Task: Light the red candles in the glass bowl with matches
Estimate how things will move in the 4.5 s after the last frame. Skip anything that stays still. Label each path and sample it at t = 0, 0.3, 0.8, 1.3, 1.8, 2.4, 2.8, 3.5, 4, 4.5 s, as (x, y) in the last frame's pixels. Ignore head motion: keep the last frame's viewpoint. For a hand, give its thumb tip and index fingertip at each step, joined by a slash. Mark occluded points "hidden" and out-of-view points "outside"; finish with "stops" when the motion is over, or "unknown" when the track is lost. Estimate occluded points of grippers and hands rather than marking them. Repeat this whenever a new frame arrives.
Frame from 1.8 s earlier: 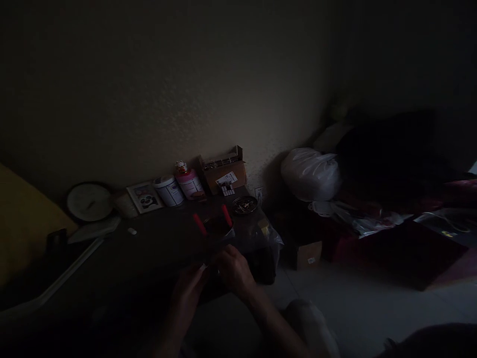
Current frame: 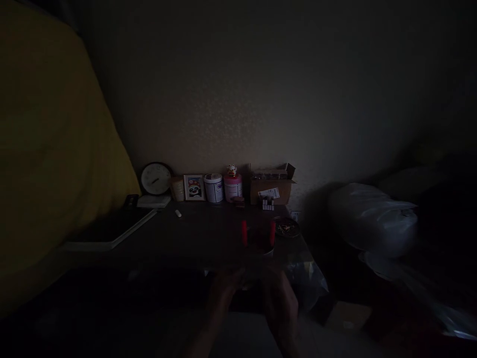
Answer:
small brown matchbox: (244, 277) (244, 276) (242, 276) (245, 278) (233, 276) (214, 275) stops
wooden matchstick: hidden hidden hidden hidden (262, 261) (268, 257) (266, 257) (266, 248) (272, 231) (275, 221)
left hand: (242, 269)/(243, 267) (240, 270)/(242, 267) (236, 270)/(237, 267) (242, 271)/(244, 270) (230, 269)/(232, 267) (209, 270)/(213, 266) (209, 272)/(212, 267) (206, 274)/(209, 268) (203, 274)/(206, 269) (198, 273)/(206, 272)
right hand: (264, 278)/(257, 274) (267, 272)/(265, 264) (268, 266)/(266, 265) (262, 279)/(256, 274) (270, 263)/(268, 260) (274, 259)/(272, 260) (273, 260)/(271, 257) (274, 251)/(270, 250) (279, 235)/(278, 233) (280, 225)/(279, 223)

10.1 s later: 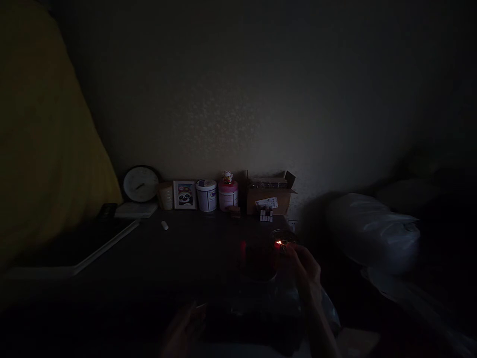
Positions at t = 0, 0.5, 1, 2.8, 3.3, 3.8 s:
small brown matchbox: (198, 312) (198, 313) (198, 314) hidden (247, 318) (241, 319)
right hand: (289, 247)/(288, 249) (287, 246)/(286, 248) (287, 246)/(286, 248) (312, 254)/(308, 256) (253, 317)/(250, 323) (234, 330)/(234, 317)

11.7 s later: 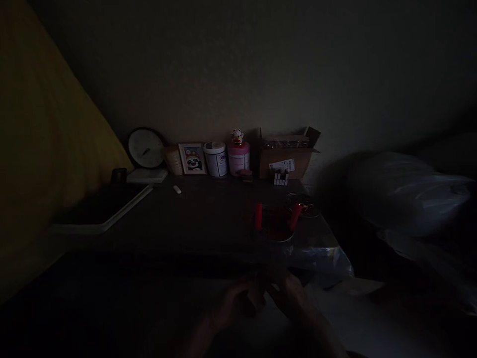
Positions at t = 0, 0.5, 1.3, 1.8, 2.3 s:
small brown matchbox: (255, 295) (253, 289) (251, 278) (251, 276) (252, 270)
left hand: (252, 280)/(258, 295) (248, 276)/(255, 268) (241, 265)/(246, 255) stops
right hand: (266, 281)/(259, 274) (270, 268)/(268, 273) (263, 276)/(262, 275) (262, 282)/(257, 275) (263, 277)/(260, 270)

